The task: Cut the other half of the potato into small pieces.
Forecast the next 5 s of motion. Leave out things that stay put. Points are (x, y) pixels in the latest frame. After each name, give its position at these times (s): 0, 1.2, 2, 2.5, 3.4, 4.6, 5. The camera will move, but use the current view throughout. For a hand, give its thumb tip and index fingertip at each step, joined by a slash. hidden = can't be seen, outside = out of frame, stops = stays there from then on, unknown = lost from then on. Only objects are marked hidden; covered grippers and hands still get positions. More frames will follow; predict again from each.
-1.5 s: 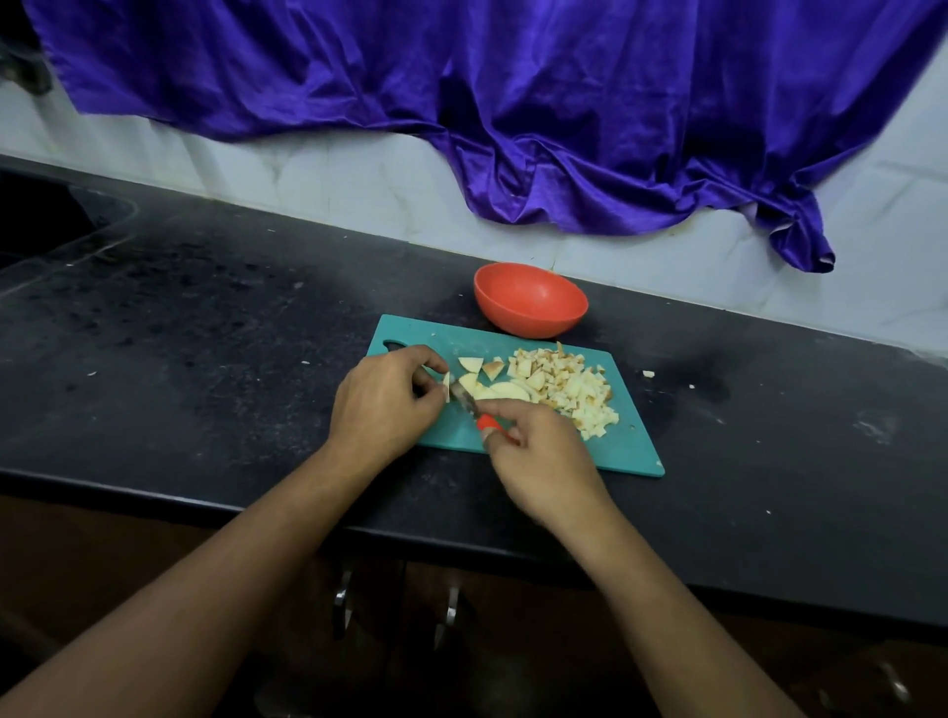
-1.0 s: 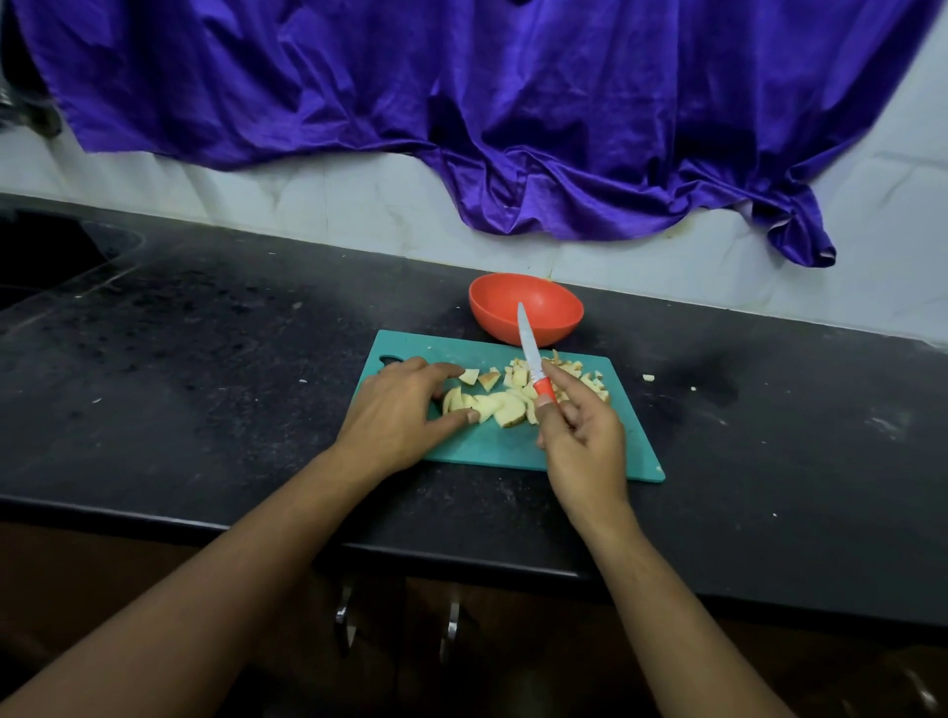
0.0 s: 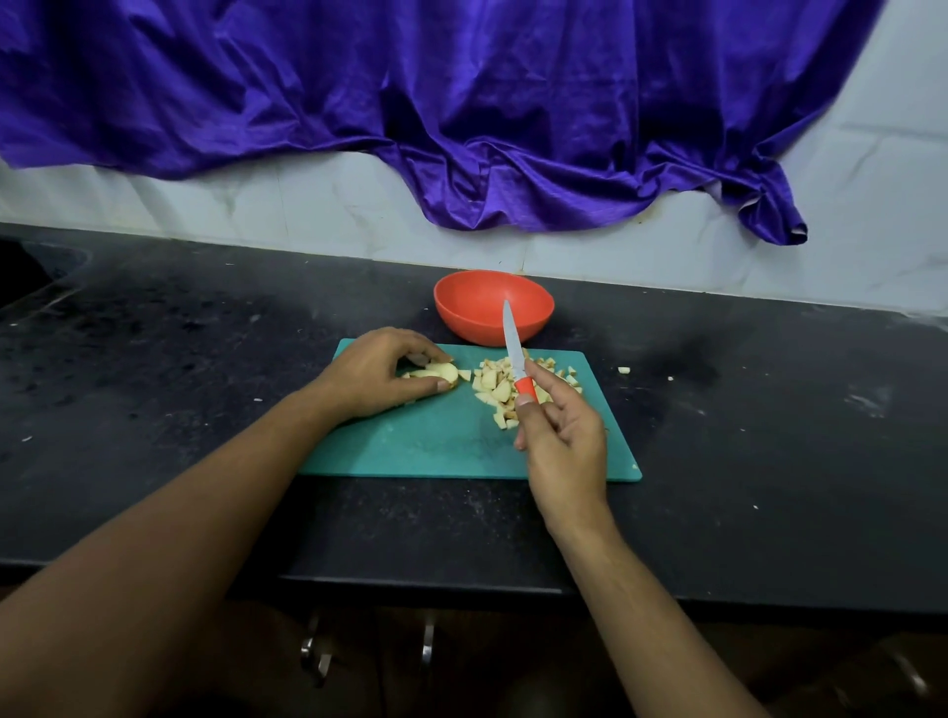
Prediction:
bunch of potato slices and wedges: (432, 373) hidden (409, 374) (419, 383) (435, 371) (415, 373) (415, 373)
left hand: (452, 382)/(449, 361) (486, 395)/(491, 392) (497, 406)/(499, 397) (448, 369)/(454, 343) (460, 380)/(447, 356) (426, 393)/(446, 378) (416, 417)/(437, 410)

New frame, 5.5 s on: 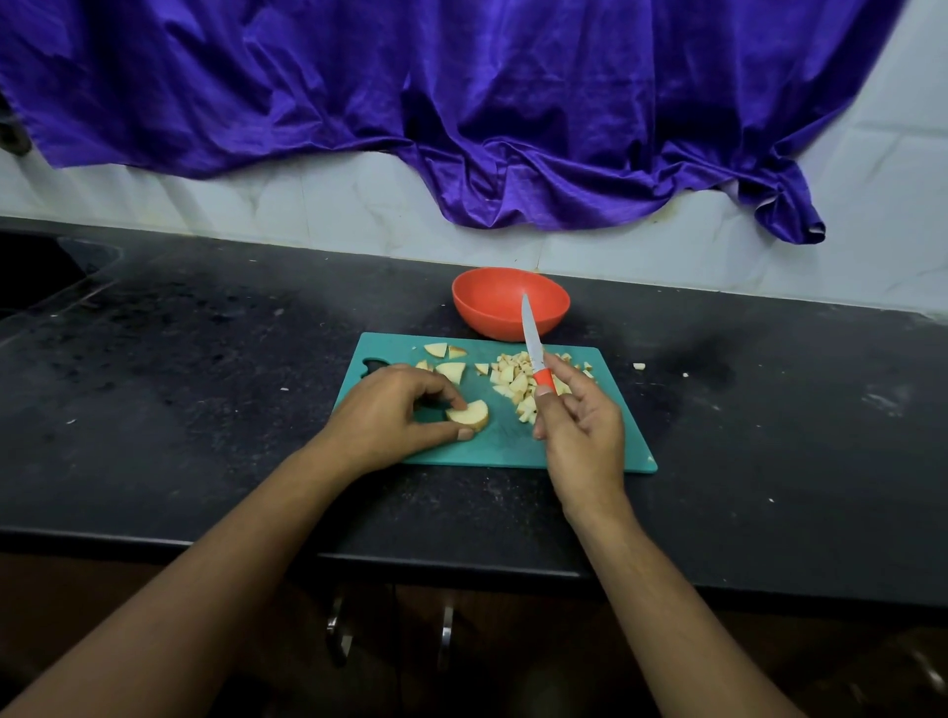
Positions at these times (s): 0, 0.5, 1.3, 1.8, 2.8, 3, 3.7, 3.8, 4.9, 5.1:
paring knife with orange handle: (538, 361) (537, 361) (536, 363) (535, 362) (530, 364) (530, 363) (528, 366) (522, 377) (466, 407) (495, 431)
potato slice wedge: hidden hidden hidden (454, 384) (437, 353) (435, 357) (433, 367) stops
left hand: (472, 428)/(463, 406) (464, 413)/(466, 403) (470, 402)/(487, 384) (474, 412)/(468, 373) (449, 368)/(450, 333) (454, 361)/(453, 339) (465, 426)/(457, 414) stops
right hand: (542, 384)/(547, 349) (543, 385)/(547, 347) (541, 387)/(542, 349) (542, 387)/(544, 348) (537, 388)/(539, 350) (536, 388)/(539, 349) (542, 397)/(538, 361) (538, 410)/(527, 372) (486, 463)/(478, 396) (508, 443)/(491, 398)

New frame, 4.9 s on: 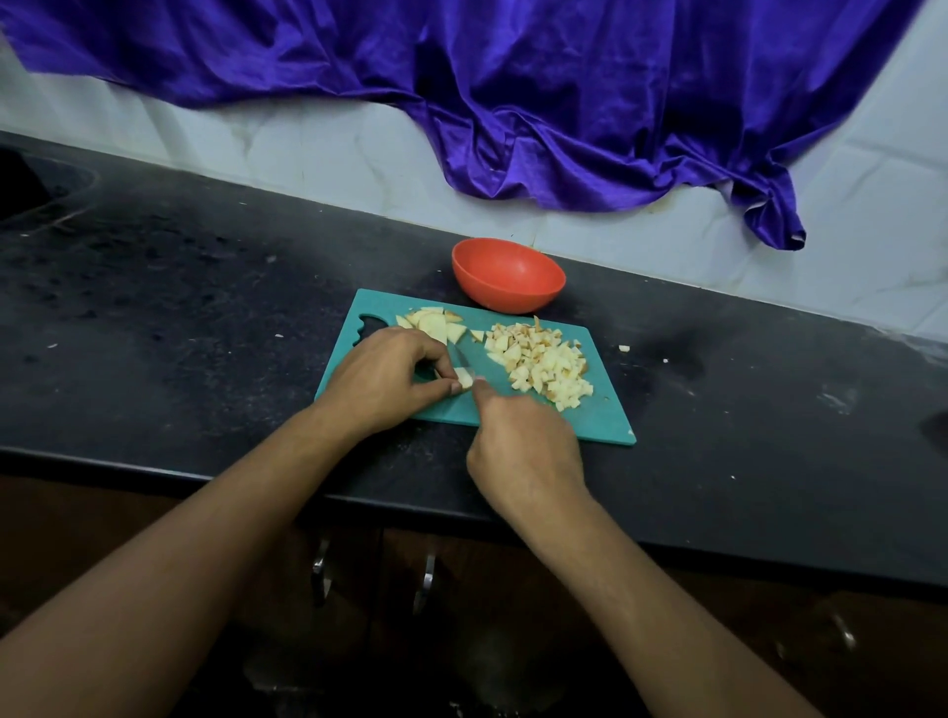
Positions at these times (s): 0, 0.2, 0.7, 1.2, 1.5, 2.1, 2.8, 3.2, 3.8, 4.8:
paring knife with orange handle: (465, 369) (492, 393) (460, 375) (462, 368) (461, 373) (464, 385) (472, 390) (448, 378) (492, 391) (503, 373)
left hand: (460, 383)/(451, 382) (461, 384)/(452, 381) (451, 386)/(454, 383) (454, 385)/(450, 383) (454, 384)/(451, 381) (450, 385)/(446, 379) (442, 383)/(442, 375) (441, 383)/(439, 380) (428, 378)/(439, 368) (452, 389)/(470, 368)
right hand: (481, 422)/(477, 359) (504, 405)/(490, 362) (469, 417)/(468, 354) (469, 404)/(470, 348) (471, 422)/(473, 356) (473, 403)/(460, 349) (482, 401)/(470, 357) (460, 416)/(456, 352) (503, 408)/(490, 367) (514, 389)/(501, 350)

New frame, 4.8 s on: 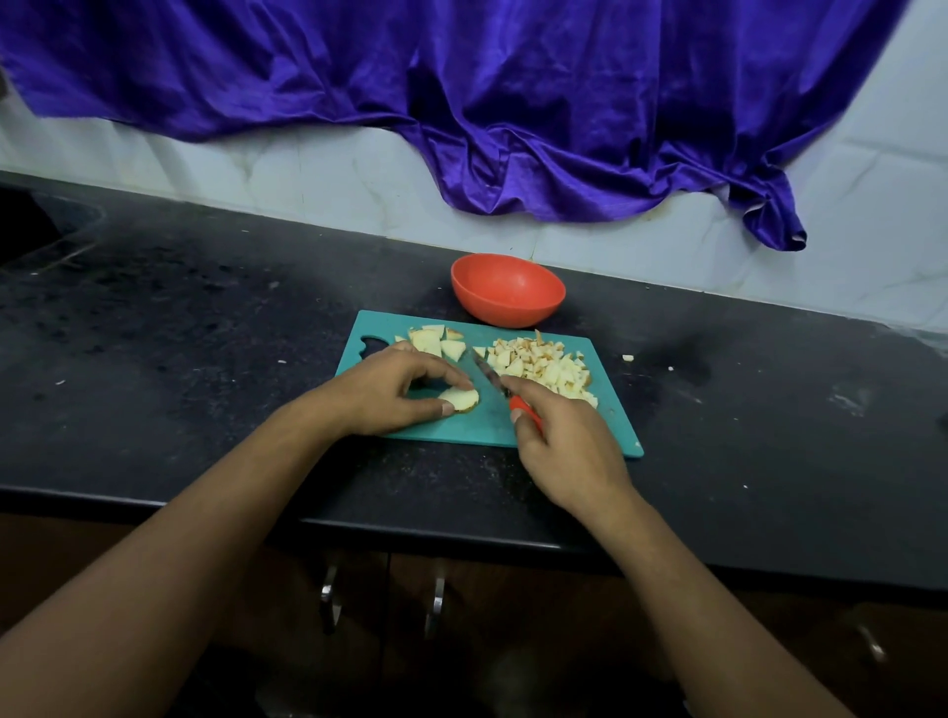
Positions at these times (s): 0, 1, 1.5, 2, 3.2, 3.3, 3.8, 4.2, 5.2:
paring knife with orange handle: (505, 389) (482, 395) (484, 406) (490, 398) (491, 406) (479, 409) (463, 400) (500, 417) (519, 396)
half-round potato slice: (459, 398) (468, 397) (470, 397) (465, 398) (462, 399) (466, 399) (474, 395) (478, 396) (503, 384)
left hand: (454, 408)/(472, 385) (474, 400)/(460, 385) (476, 400)/(459, 387) (470, 404)/(460, 385) (468, 405)/(456, 387) (466, 404)/(456, 386) (455, 404)/(455, 402) (455, 396)/(450, 385) (432, 357)/(426, 328)
right hand: (517, 406)/(502, 366) (488, 409)/(478, 368) (496, 447)/(486, 385) (499, 409)/(486, 365) (501, 419)/(488, 375) (489, 419)/(476, 374) (473, 433)/(466, 374) (508, 428)/(495, 386) (534, 424)/(521, 377)

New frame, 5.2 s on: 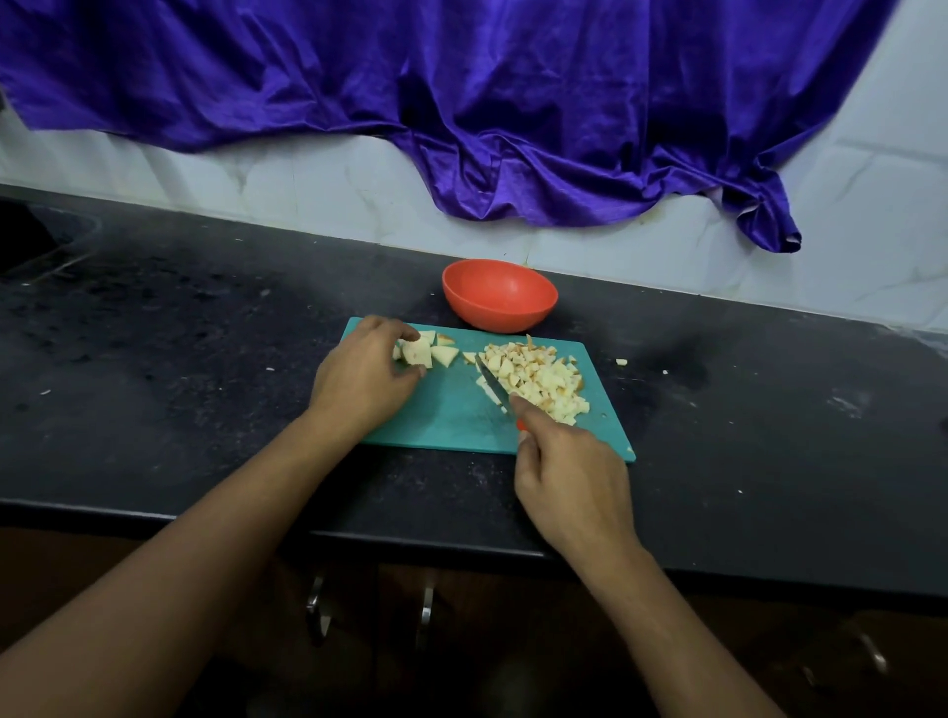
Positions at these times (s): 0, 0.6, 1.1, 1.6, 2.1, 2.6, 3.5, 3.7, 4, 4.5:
paring knife with orange handle: (507, 401) (511, 402) (510, 403) (493, 410) (470, 407) (438, 392) (443, 406) (438, 403) (455, 427) (433, 407)
potato slice wedge: (415, 351) (420, 348) (439, 406) (438, 401) (428, 402) (428, 404) (430, 406) (431, 404) (433, 403) (424, 409)
left hand: (420, 363)/(415, 334) (415, 333)/(426, 329) (439, 380)/(437, 370) (466, 404)/(435, 389) (439, 403)/(425, 393) (429, 410)/(426, 397) stops
right hand: (522, 430)/(508, 383) (524, 427)/(514, 381) (523, 430)/(513, 380) (506, 430)/(495, 386) (481, 425)/(468, 376) (446, 430)/(440, 385) (450, 421)/(437, 374) (446, 424)/(434, 383) (466, 441)/(448, 393) (442, 423)/(426, 377)

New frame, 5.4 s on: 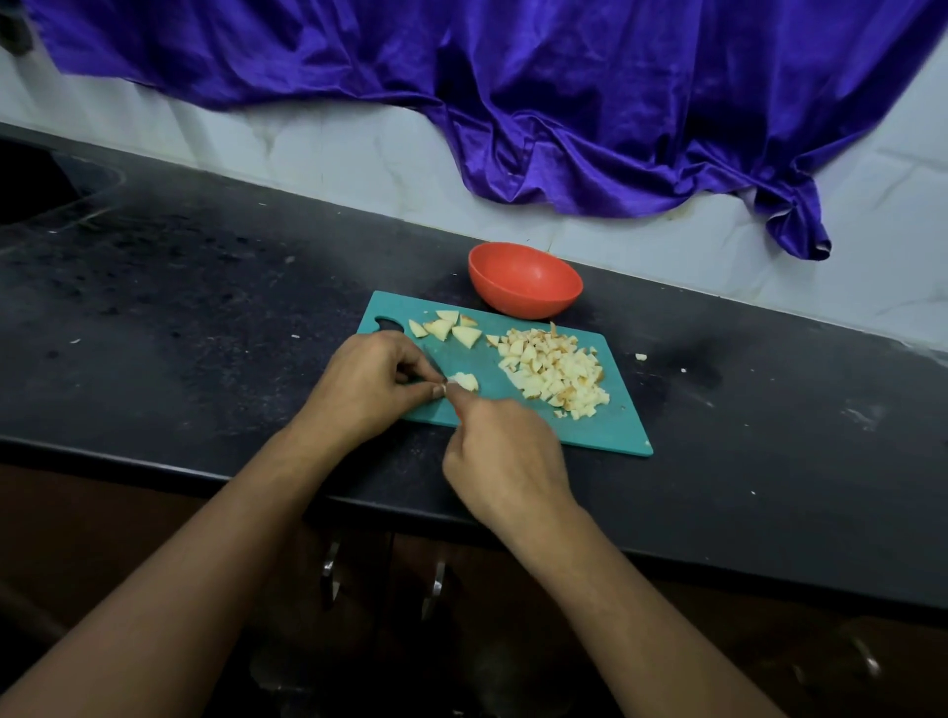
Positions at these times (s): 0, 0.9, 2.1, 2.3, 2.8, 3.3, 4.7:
paring knife with orange handle: (446, 380) (441, 378) (439, 378) (456, 401) (479, 389) (481, 387) (509, 381)
potato slice wedge: (458, 383) (437, 383) (458, 383) (453, 384) (459, 386) (459, 387) (474, 386)
left hand: (440, 391)/(441, 384) (431, 382)/(433, 380) (430, 379)/(432, 377) (428, 379)/(432, 375) (449, 390)/(452, 366) (448, 388)/(448, 380) (470, 382)/(472, 367)
right hand: (455, 417)/(448, 359) (448, 396)/(439, 350) (454, 413)/(441, 357) (468, 414)/(450, 368) (488, 411)/(474, 370) (491, 400)/(477, 364) (514, 397)/(507, 354)

